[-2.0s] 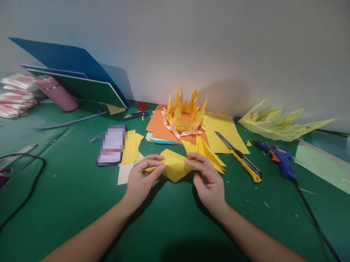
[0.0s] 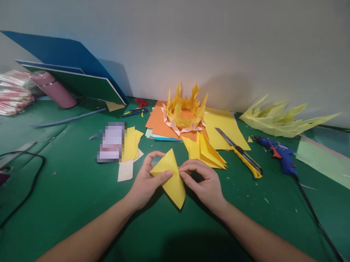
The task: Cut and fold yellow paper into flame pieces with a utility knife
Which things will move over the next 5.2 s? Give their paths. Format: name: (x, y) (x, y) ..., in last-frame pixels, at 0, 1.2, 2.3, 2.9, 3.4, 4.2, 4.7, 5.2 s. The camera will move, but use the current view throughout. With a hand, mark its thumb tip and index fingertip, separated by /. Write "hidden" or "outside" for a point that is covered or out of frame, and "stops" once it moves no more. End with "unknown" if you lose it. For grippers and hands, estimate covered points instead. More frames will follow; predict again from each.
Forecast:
folded yellow paper triangle: (172, 178) (176, 178) (175, 190) (180, 190) (179, 187) (177, 186) (172, 181) (171, 181)
left hand: (173, 171)/(163, 157) (176, 177)/(175, 167) (173, 176)/(173, 181) (175, 177)/(174, 179) (172, 173)/(171, 175) (177, 176)/(170, 172) (174, 171)/(168, 166) (173, 172)/(165, 167)
right hand: (182, 171)/(180, 175) (185, 167)/(183, 172) (178, 176)/(178, 181) (180, 174)/(179, 178) (182, 174)/(179, 174) (179, 173)/(175, 173) (178, 175)/(178, 167) (178, 174)/(178, 167)

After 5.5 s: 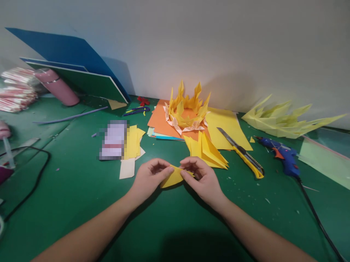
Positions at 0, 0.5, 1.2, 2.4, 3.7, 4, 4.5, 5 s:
folded yellow paper triangle: (173, 178) (173, 179) (176, 176) (171, 177) (179, 175) (179, 176) (177, 170) (177, 170)
left hand: (175, 169)/(169, 169) (172, 167)/(167, 171) (172, 170)/(175, 171) (177, 170)/(179, 174) (183, 177)/(182, 182) (183, 177)/(182, 183) (178, 173)/(181, 176) (178, 174)/(179, 178)
right hand: (181, 171)/(182, 165) (180, 172)/(182, 166) (181, 169)/(181, 167) (182, 173)/(182, 173) (181, 167)/(180, 167) (182, 168)/(181, 167) (180, 171)/(183, 169) (180, 171)/(184, 172)

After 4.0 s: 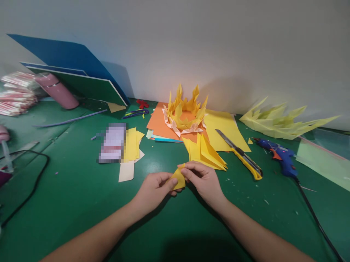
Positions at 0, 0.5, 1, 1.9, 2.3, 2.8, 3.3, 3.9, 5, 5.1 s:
folded yellow paper triangle: (178, 178) (176, 173) (176, 173) (173, 181) (174, 181) (175, 178) (177, 179) (178, 182) (171, 178) (171, 180)
left hand: (182, 179)/(181, 185) (178, 176)/(180, 179) (177, 176)/(179, 180) (174, 171)/(169, 186) (173, 172)/(164, 188) (178, 176)/(177, 183) (177, 178)/(179, 184) (177, 179)/(178, 186) (176, 175)/(177, 180) (175, 174)/(176, 179)
right hand: (181, 170)/(180, 170) (179, 174)/(183, 172) (179, 173)/(183, 174) (178, 174)/(182, 176) (179, 173)/(183, 176) (178, 174)/(183, 173) (180, 170)/(182, 174) (181, 171)/(184, 176) (178, 177)/(182, 177) (177, 176)/(183, 180)

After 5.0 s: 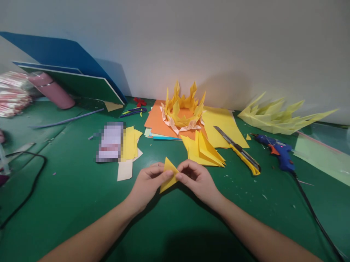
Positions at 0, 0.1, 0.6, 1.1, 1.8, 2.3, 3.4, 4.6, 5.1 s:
folded yellow paper triangle: (169, 175) (169, 177) (173, 169) (174, 176) (171, 168) (169, 173) (173, 170) (170, 177) (169, 177)
left hand: (174, 173)/(175, 178) (173, 171)/(174, 177) (180, 183)/(177, 174) (178, 185)/(177, 169) (171, 168)/(163, 163) (167, 164)/(162, 163) (171, 171)/(171, 164) (175, 168)/(171, 172) (176, 168)/(172, 174)
right hand: (176, 174)/(180, 174) (176, 174)/(181, 177) (179, 167)/(183, 173) (177, 169)/(179, 171) (178, 168)/(184, 162) (174, 174)/(174, 168) (180, 172)/(180, 166) (181, 171)/(176, 172) (179, 172)/(174, 175)

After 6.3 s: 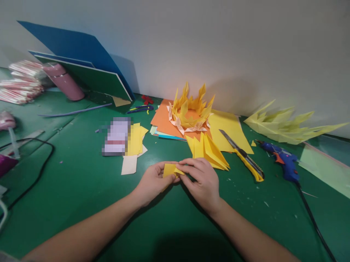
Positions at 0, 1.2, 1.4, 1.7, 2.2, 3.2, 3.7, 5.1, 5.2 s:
folded yellow paper triangle: (171, 171) (168, 172) (168, 172) (168, 172) (168, 173) (175, 171) (174, 181) (181, 182) (181, 182)
left hand: (183, 177)/(179, 166) (180, 174)/(178, 162) (181, 175)/(180, 163) (181, 175)/(181, 163) (178, 171)/(180, 161) (180, 169)/(179, 159) (183, 172)/(176, 172) (177, 170)/(171, 174) (177, 171)/(170, 174)
right hand: (181, 169)/(175, 168) (179, 175)/(169, 164) (179, 174)/(169, 166) (180, 174)/(169, 168) (180, 174)/(168, 168) (180, 170)/(187, 176) (179, 175)/(183, 181) (184, 169)/(192, 180) (185, 170)/(193, 179)

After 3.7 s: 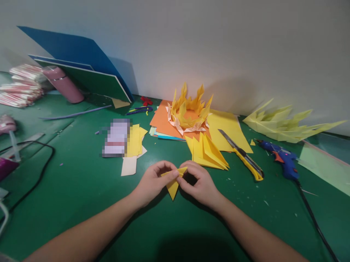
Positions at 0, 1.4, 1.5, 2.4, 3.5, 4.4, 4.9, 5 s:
folded yellow paper triangle: (173, 182) (180, 183) (180, 183) (176, 174) (171, 163) stops
left hand: (182, 173)/(175, 172) (176, 171)/(170, 174) (176, 172)/(169, 175) (179, 169)/(172, 175) (173, 162)/(170, 159) (170, 165)/(173, 163) (175, 171)/(175, 164) (175, 172)/(176, 164)
right hand: (178, 175)/(183, 181) (184, 170)/(192, 180) (184, 170)/(192, 180) (181, 171)/(184, 179) (183, 169)/(184, 171) (179, 175)/(177, 175) stops

